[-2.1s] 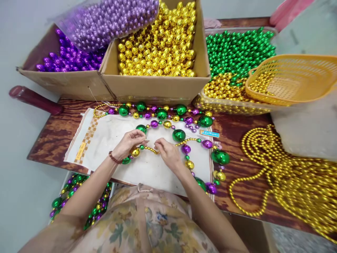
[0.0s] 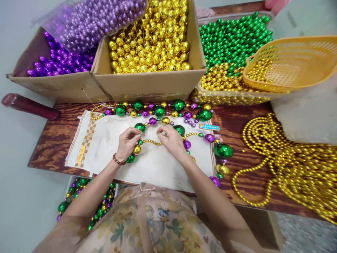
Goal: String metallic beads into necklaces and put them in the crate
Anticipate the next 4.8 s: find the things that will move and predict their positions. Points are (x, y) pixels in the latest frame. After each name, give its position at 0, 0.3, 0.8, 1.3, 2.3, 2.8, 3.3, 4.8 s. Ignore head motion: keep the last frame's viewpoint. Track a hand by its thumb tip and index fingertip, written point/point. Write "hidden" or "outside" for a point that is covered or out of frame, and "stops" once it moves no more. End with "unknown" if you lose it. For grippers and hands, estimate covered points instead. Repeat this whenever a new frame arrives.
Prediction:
right hand: (157, 134)/(157, 136) (163, 138)/(163, 140) (157, 140)/(157, 143) (140, 122)/(138, 123) (142, 139)/(139, 140) (152, 131)/(150, 133) (160, 138)/(163, 140) (212, 135)/(212, 136)

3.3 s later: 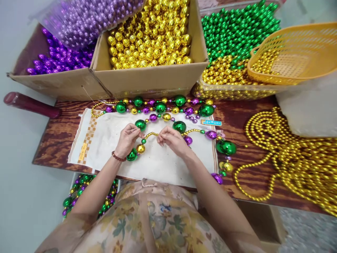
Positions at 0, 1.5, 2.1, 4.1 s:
green, purple and gold bead necklace: (179, 127) (178, 129) (169, 136) (180, 130)
small pink thread snips: (221, 134) hidden (178, 126) hidden
left hand: (142, 130)/(137, 131) (148, 130)/(142, 129) (143, 125)/(138, 127) (108, 138)/(103, 139)
right hand: (161, 134)/(163, 136) (214, 130)/(214, 131) (176, 129)/(175, 128) (210, 131)/(207, 128)

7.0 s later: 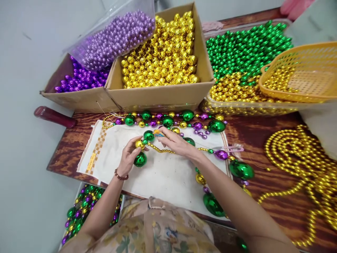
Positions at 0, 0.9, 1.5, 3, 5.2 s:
green, purple and gold bead necklace: (189, 144) (188, 144) (189, 144) (169, 145) (182, 81)
blue lighter: (160, 134) (156, 133) (154, 133) (232, 137) (232, 137)
left hand: (140, 147)/(141, 137) (141, 141)/(142, 134) (141, 140)/(142, 135) (142, 149)/(140, 136) (105, 150)/(107, 145)
right hand: (158, 137)/(157, 138) (152, 130)/(155, 139) (152, 131)/(155, 139) (173, 158)/(170, 146) unknown

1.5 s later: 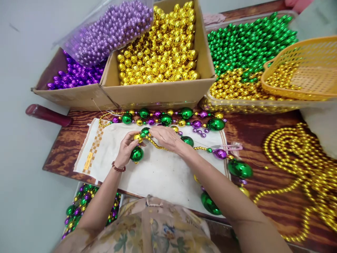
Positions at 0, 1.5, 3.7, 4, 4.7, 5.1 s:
green, purple and gold bead necklace: (187, 142) (171, 152) (161, 92) (154, 105) (96, 145) (71, 174)
blue lighter: (152, 132) (231, 135) (231, 135) (231, 135) hidden hidden
left hand: (138, 140)/(139, 134) (139, 149)/(137, 136) (101, 150)/(103, 145) (89, 161)/(91, 155) (55, 185)/(54, 182) (32, 228)/(29, 230)
right hand: (150, 130)/(153, 138) (172, 157)/(168, 145) unknown

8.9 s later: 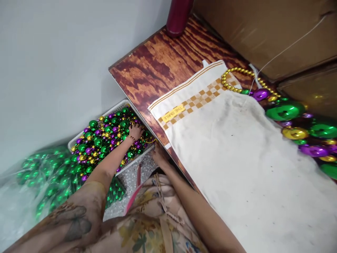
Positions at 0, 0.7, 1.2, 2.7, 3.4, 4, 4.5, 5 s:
green, purple and gold bead necklace: (141, 137) (143, 142) (150, 146) hidden hidden hidden hidden hidden
left hand: (143, 131)/(142, 128) (151, 143)/(152, 137) (150, 150)/(150, 147) (138, 136)/(133, 131) (225, 108)/(220, 105) (276, 98)/(256, 96) (309, 237)/(272, 206) outside
right hand: (150, 150)/(149, 138) (153, 167)/(149, 165) (154, 169)/(149, 165) (162, 173)/(155, 171) outside outside outside outside

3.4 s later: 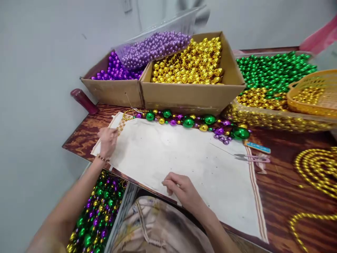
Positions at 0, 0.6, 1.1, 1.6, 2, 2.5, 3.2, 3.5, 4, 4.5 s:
long strand of small gold beads: (316, 214) (316, 214) (316, 214) outside outside hidden (327, 231) (324, 228) (332, 229) outside
thin white thread: hidden hidden (141, 137) (218, 191) (212, 188) (216, 161) (211, 154) (211, 161) (210, 161) (214, 166)
left hand: (117, 132)/(118, 132) (136, 118)/(135, 120) (155, 161)/(147, 159) (224, 201)/(214, 199) (215, 185)/(207, 185) (222, 161)/(214, 161) (217, 160)/(210, 160) (216, 163)/(207, 161) (215, 169)/(209, 166) (217, 167)/(216, 167)
right hand: (165, 180)/(168, 191) (192, 192)/(187, 197) (310, 184)/(298, 180) (304, 186)/(295, 181) (332, 189)/(320, 189) outside (210, 165)/(209, 171) (208, 166)/(205, 171) (220, 170)/(209, 164) (226, 183)/(218, 183)

